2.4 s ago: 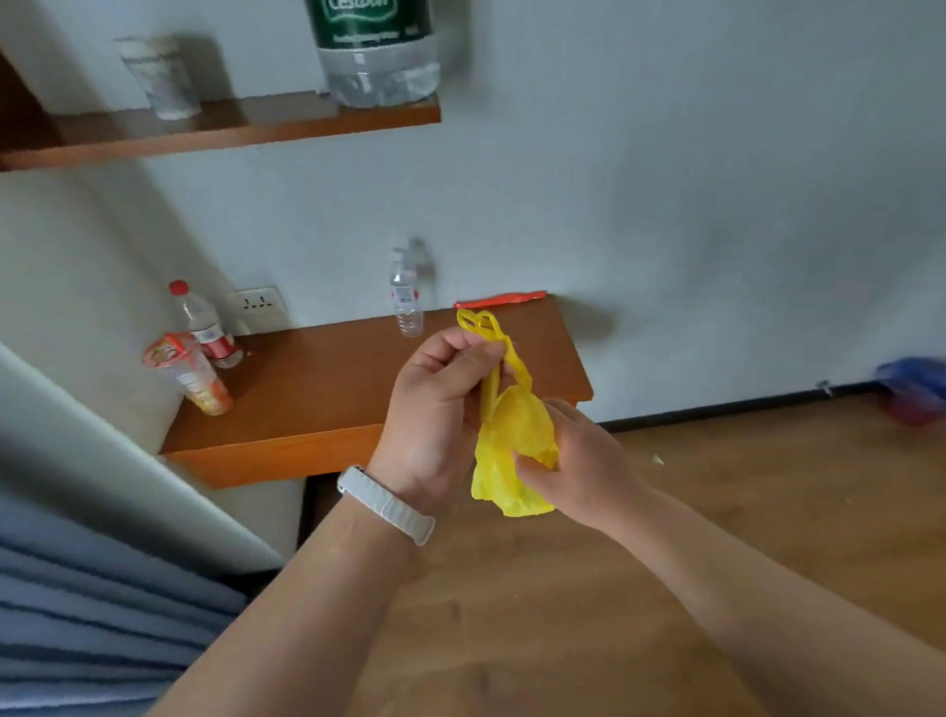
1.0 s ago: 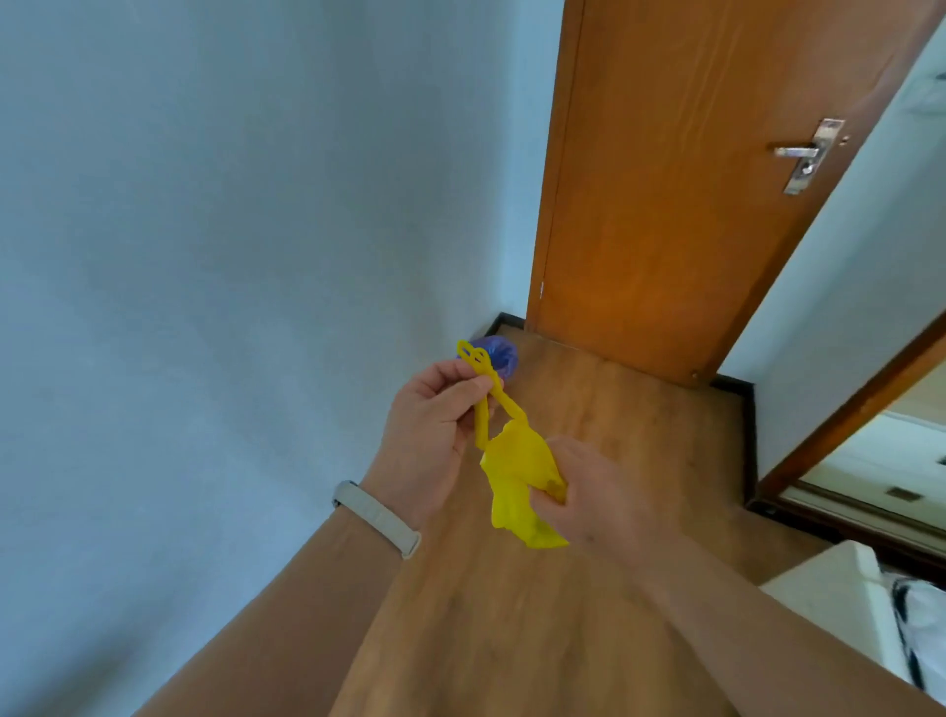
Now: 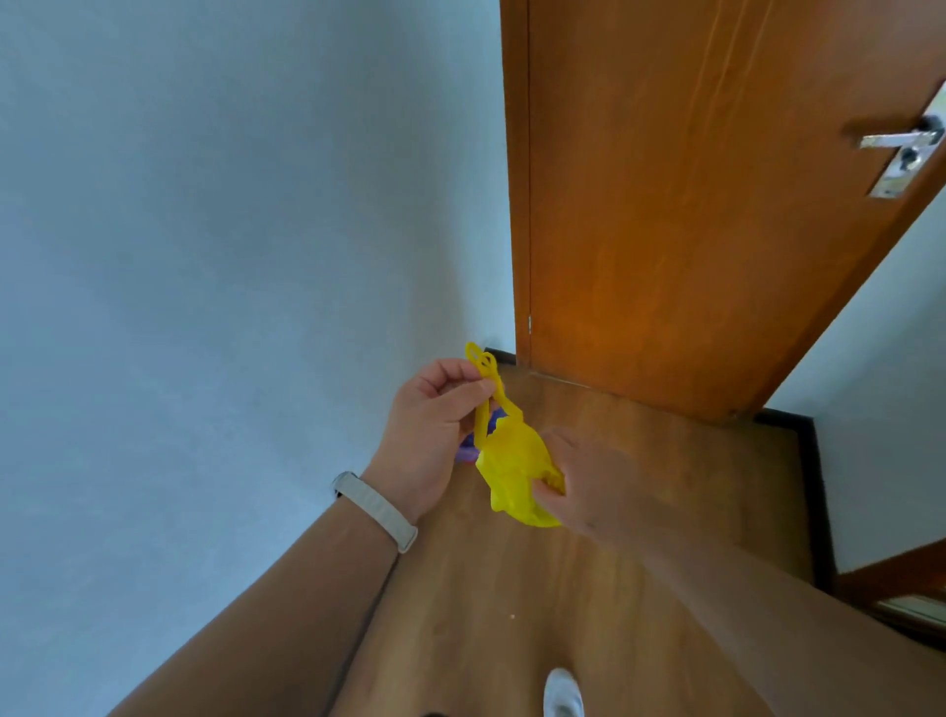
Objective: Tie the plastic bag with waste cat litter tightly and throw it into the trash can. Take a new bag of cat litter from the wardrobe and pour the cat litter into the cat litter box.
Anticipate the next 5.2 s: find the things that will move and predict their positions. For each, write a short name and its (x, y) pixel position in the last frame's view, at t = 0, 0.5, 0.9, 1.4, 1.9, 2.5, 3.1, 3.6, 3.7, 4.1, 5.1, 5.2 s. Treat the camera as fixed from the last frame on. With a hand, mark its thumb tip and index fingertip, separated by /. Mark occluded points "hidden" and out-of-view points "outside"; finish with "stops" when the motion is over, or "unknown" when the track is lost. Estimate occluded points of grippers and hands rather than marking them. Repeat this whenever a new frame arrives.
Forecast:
small yellow plastic waste bag: (514, 463) (497, 361) (480, 317) (482, 362) (483, 423) (477, 431) (477, 431) (477, 431) (477, 431) (477, 431) hidden hidden
left hand: (487, 387)/(487, 380) (474, 265)/(474, 256) (459, 232)/(458, 223) (466, 301)/(465, 294) (473, 383)/(473, 376) (465, 385)/(461, 384) (437, 309)/(434, 311) (420, 266)/(419, 265) (426, 262)/(426, 261) (489, 245)/(492, 242) outside outside
right hand: (533, 491)/(537, 460) (499, 357)/(502, 334) (478, 300)/(478, 279) (488, 353)/(483, 333) (492, 409)/(489, 400) (495, 382)/(499, 382) (471, 299)/(477, 298) (461, 258)/(469, 251) (468, 255)/(477, 247) (535, 247)/(546, 237) outside outside

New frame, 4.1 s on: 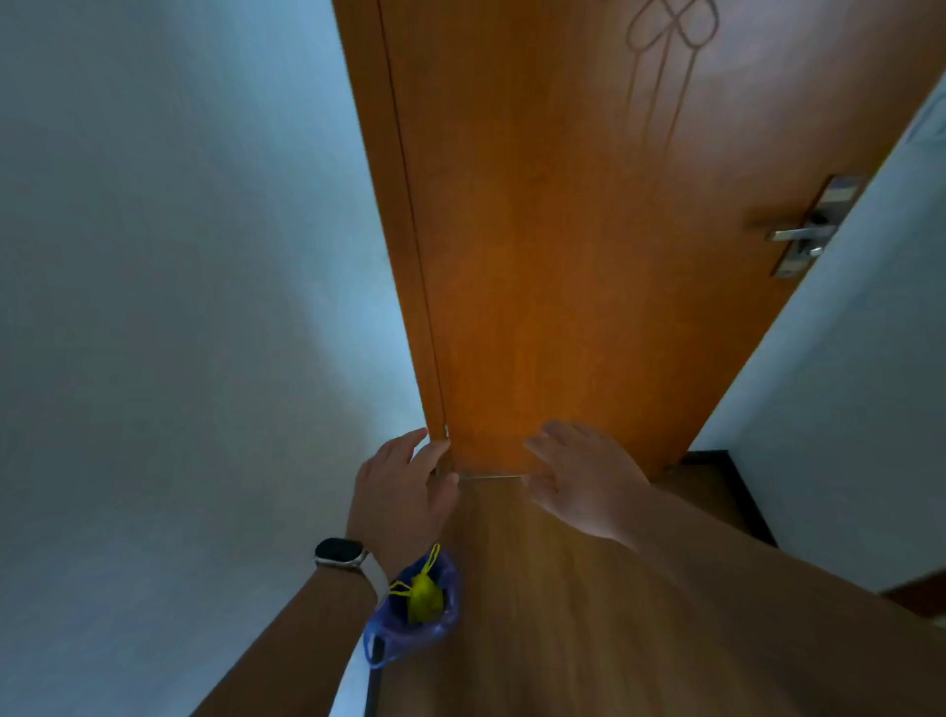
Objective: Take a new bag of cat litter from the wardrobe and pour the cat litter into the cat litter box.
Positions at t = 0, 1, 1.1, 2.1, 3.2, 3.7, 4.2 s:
left hand: (450, 477)/(443, 455) outside outside outside outside outside outside
right hand: (524, 470)/(523, 436) outside outside outside outside outside outside

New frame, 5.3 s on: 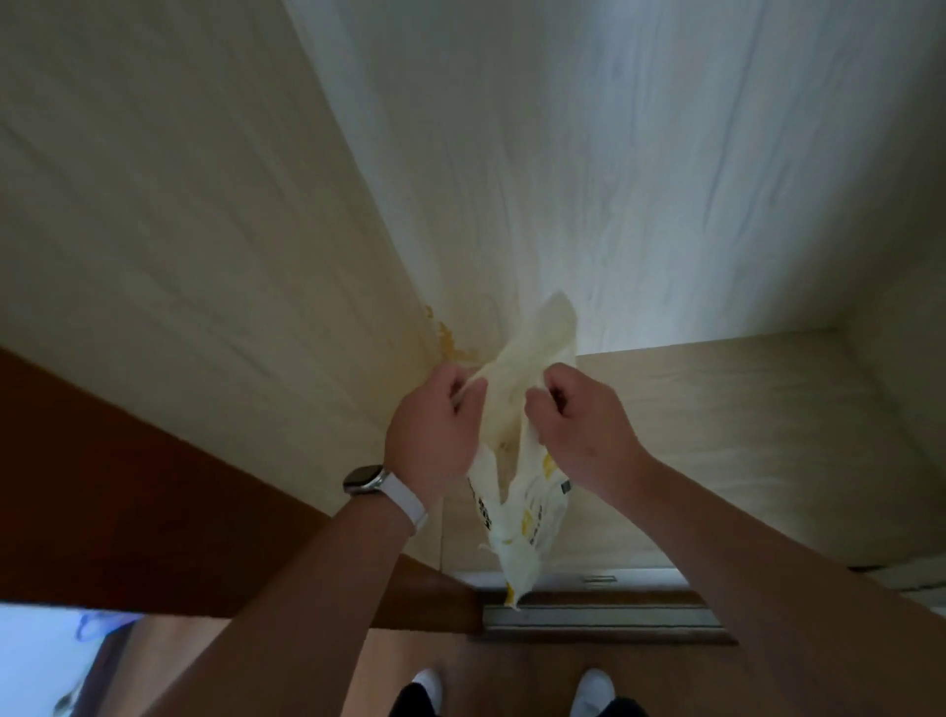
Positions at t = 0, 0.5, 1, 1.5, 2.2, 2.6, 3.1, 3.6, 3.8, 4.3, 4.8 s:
cream and yellow cat litter bag: (520, 458) (475, 671) outside outside outside outside hidden hidden hidden hidden hidden
left hand: (482, 376)/(466, 402) (467, 547)/(434, 580) outside outside outside outside unknown
right hand: (533, 391)/(562, 414) (494, 577)/(531, 636) outside outside outside outside unknown

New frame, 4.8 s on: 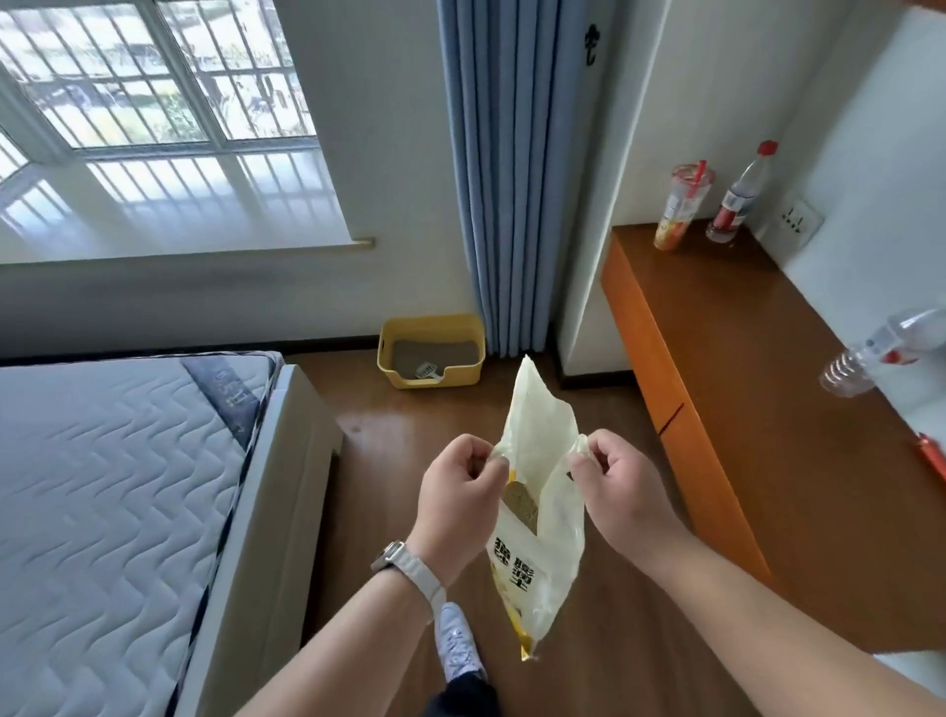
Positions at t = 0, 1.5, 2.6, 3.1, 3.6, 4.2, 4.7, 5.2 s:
cream and yellow cat litter bag: (534, 507) (434, 214) (420, 353) (424, 358) (428, 357) (432, 358) (433, 348) (438, 334)
left hand: (500, 457)/(501, 467) (414, 213)/(417, 210) (417, 348)/(418, 350) (424, 353)/(425, 348) (438, 361)/(436, 347) (428, 347)/(428, 353) (416, 323)/(418, 328) (434, 323)/(438, 314)
right hand: (575, 450)/(591, 479) (446, 198)/(460, 206) (428, 343)/(434, 347) (426, 357)/(431, 353) (446, 363)/(451, 366) (440, 348)/(443, 349) (456, 348)/(458, 354) (448, 334)/(442, 336)

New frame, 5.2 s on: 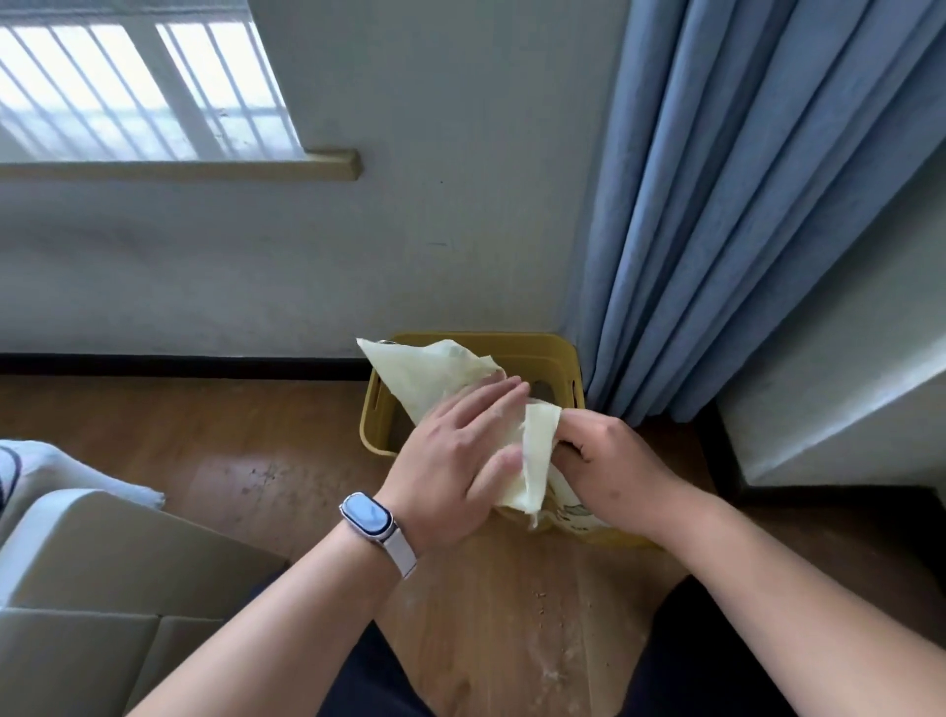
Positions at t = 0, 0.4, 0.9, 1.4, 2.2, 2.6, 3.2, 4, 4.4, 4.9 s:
cream and yellow cat litter bag: (525, 451) (553, 485) (512, 445) (484, 429) (552, 432) (525, 400) (514, 401) (532, 385) (546, 366) (568, 371)
left hand: (526, 436)/(527, 382) (542, 464)/(541, 393) (508, 381)/(501, 400) (431, 377)/(443, 315) (572, 393)/(545, 404) (541, 358)/(528, 360) (525, 355)/(507, 366) (528, 346)/(512, 337) (528, 340)/(520, 334) (541, 355)/(535, 349)
right hand: (550, 441)/(532, 448) (548, 405)/(539, 429) (563, 423)/(571, 411) (585, 412)/(600, 431) (588, 378)/(588, 361) (582, 397)/(598, 353) (561, 436)/(566, 417) (592, 429)/(591, 418) (624, 398)/(628, 392) (644, 396)/(648, 395)

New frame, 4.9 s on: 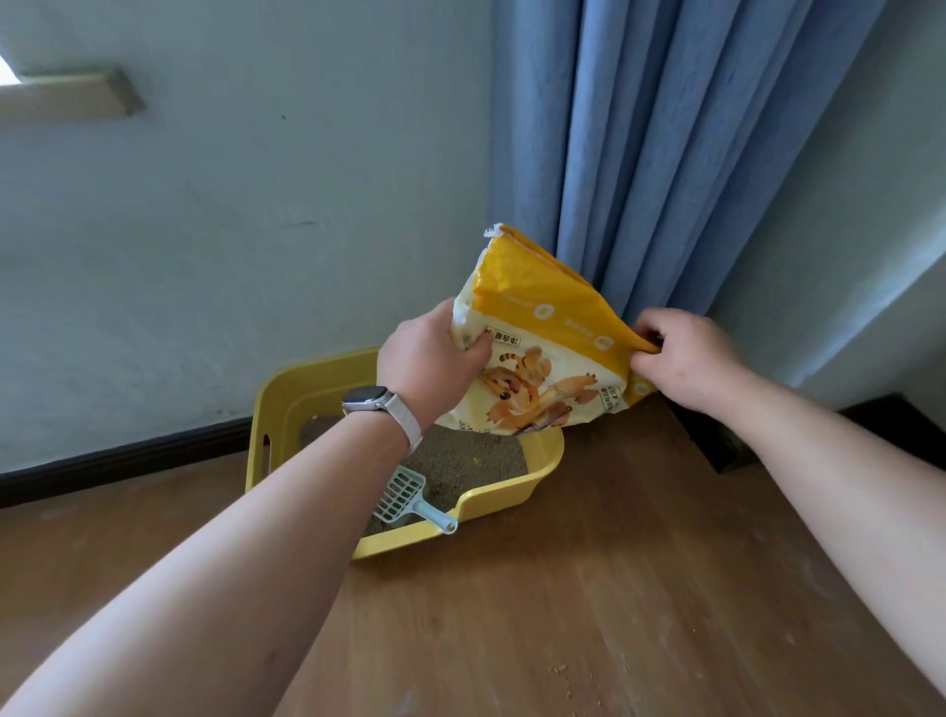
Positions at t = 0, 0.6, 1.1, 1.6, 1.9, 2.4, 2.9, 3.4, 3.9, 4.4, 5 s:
left hand: (489, 331)/(477, 327) (478, 328)/(469, 319) (485, 331)/(476, 323) (486, 334)/(476, 319) (490, 331)/(481, 320) (494, 335)/(487, 323) (488, 338)/(485, 332) (476, 338)/(472, 331) (484, 348)/(477, 341) (478, 350)/(473, 346) (468, 354)/(463, 349)
right hand: (634, 357)/(639, 353) (629, 314)/(632, 307) (633, 308)/(638, 302) (644, 286)/(648, 283) (648, 275)/(653, 272) (647, 269)/(653, 266) (637, 263)/(639, 258) (616, 253)/(614, 248) (619, 254)/(619, 248) (608, 254)/(607, 250) (584, 250)/(577, 244)

